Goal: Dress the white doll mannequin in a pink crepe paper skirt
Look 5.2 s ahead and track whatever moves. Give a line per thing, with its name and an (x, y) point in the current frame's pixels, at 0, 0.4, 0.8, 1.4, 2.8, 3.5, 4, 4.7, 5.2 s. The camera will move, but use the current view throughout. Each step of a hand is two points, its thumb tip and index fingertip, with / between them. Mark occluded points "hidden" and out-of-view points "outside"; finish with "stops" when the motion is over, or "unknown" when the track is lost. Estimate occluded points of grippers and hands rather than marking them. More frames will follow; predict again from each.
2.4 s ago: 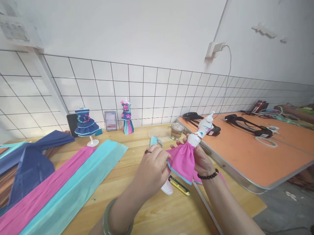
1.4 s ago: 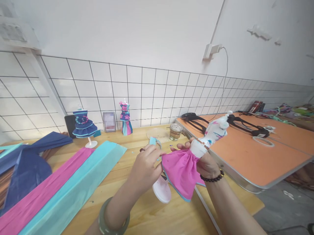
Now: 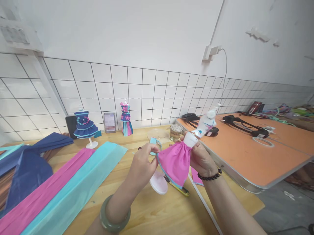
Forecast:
white doll mannequin with pink skirt: (185, 148) (164, 138) (158, 135) (160, 136) (131, 150) (130, 150) (131, 152) (131, 151) (128, 151)
left hand: (154, 156)/(159, 153) (149, 151)/(150, 141) (135, 146)/(133, 135) (149, 145)/(141, 137) (134, 140)/(133, 135) (134, 139)/(132, 136) (133, 142)/(133, 138) (134, 138)/(133, 135) (133, 137)/(129, 137)
right hand: (192, 145)/(185, 137) (171, 135)/(167, 130) (163, 132)/(165, 125) (164, 132)/(166, 127) (146, 154)/(144, 152) (143, 160)/(143, 157) (146, 155)/(143, 156) (149, 156)/(143, 158) (131, 172)/(135, 166)

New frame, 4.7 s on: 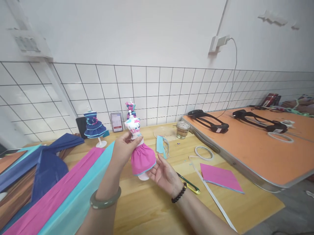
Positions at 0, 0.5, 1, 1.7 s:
right hand: (157, 153)/(151, 156) (141, 170)/(144, 164) (140, 171)/(145, 163) (141, 174)/(147, 162)

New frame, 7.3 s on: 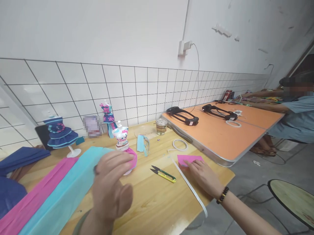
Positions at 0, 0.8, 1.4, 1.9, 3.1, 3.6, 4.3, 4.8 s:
white doll mannequin with pink skirt: (124, 146) (124, 146) (124, 146) (124, 146) (122, 152) (117, 152) (121, 152) (121, 152)
small pink crepe paper piece with blue edge: (189, 161) (156, 192) (152, 193) (152, 182) (135, 209) (131, 214) (139, 210) (148, 207)
long white tape strip: (190, 186) (190, 186) (190, 186) (190, 186) (190, 186) (190, 186) (190, 186) (179, 176)
left hand: (137, 173)/(140, 162) (161, 168)/(157, 171) (158, 176)/(157, 174) (144, 168)/(145, 171) (122, 149)/(119, 137) (116, 146)/(112, 134) (121, 150)/(120, 141) (121, 150)/(113, 135)
right hand: (191, 168)/(184, 163) (168, 169)/(163, 157) (166, 177)/(170, 182) (172, 182)/(168, 181) (150, 192)/(148, 194) (149, 186)/(145, 186) (155, 191)/(159, 199) (184, 176)/(182, 169)

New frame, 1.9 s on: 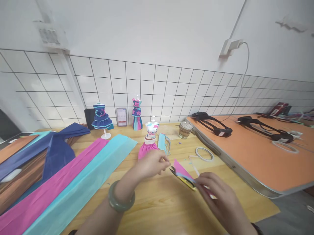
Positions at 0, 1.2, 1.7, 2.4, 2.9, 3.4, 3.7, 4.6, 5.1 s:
small pink crepe paper piece with blue edge: (189, 178) (168, 196) (167, 199) (171, 199) (180, 199) stops
long white tape strip: (196, 170) (196, 170) (196, 170) (196, 170) (205, 185) (212, 209) (202, 211) (190, 209) (190, 203)
yellow and black thread snips: (184, 180) (184, 180) (184, 180) (184, 180) (184, 180) (184, 180) (184, 180) (179, 173) (229, 191)
left hand: (171, 164)/(170, 167) (151, 141)/(148, 130) (148, 137)/(143, 126) (150, 141)/(148, 134) (150, 141)/(144, 127) (172, 158)/(171, 160) (202, 181)/(198, 188) (202, 193)/(196, 193) (198, 192)/(194, 192)
right hand: (199, 187)/(194, 184) (172, 189)/(170, 190) (172, 183)/(168, 182) (177, 190)/(180, 199) (207, 186)/(205, 179) (207, 189)/(206, 191) (195, 191)/(197, 196) (175, 165)/(175, 163) (213, 173)/(213, 183)

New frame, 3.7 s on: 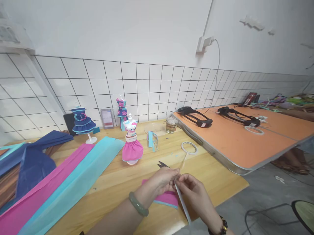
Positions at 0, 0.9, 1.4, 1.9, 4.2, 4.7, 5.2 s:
small pink crepe paper piece with blue edge: (166, 198) (166, 198) (166, 198) (166, 198) (166, 198) (166, 198) (142, 201)
long white tape strip: (181, 198) (173, 199) (173, 193) (174, 194) hidden hidden hidden
yellow and black thread snips: (164, 166) (166, 167) (207, 175) (200, 173) stops
left hand: (183, 171)/(180, 178) (185, 181)/(180, 183) (182, 182)/(178, 182) (187, 180)/(181, 183) unknown
right hand: (177, 181)/(179, 185) (161, 161)/(161, 158) (193, 162)/(194, 172) (187, 166)/(194, 176) unknown

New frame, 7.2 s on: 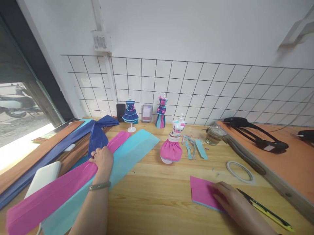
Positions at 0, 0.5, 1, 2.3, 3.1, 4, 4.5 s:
white doll mannequin with pink skirt: (173, 142) (173, 142) (173, 142) (173, 129) stops
small pink crepe paper piece with blue edge: (206, 193) (206, 191) hidden (210, 183) (210, 183) (209, 181) (222, 181)
long pink crepe paper sheet: (78, 178) (84, 159) (167, 175) (162, 195) (162, 195) (156, 192) (140, 178)
left hand: (107, 150)/(108, 151) (97, 139)/(94, 134) (147, 165)/(154, 163) (169, 190)/(169, 180) (169, 188)/(167, 182) (166, 184)/(171, 179) (159, 168)/(160, 170)

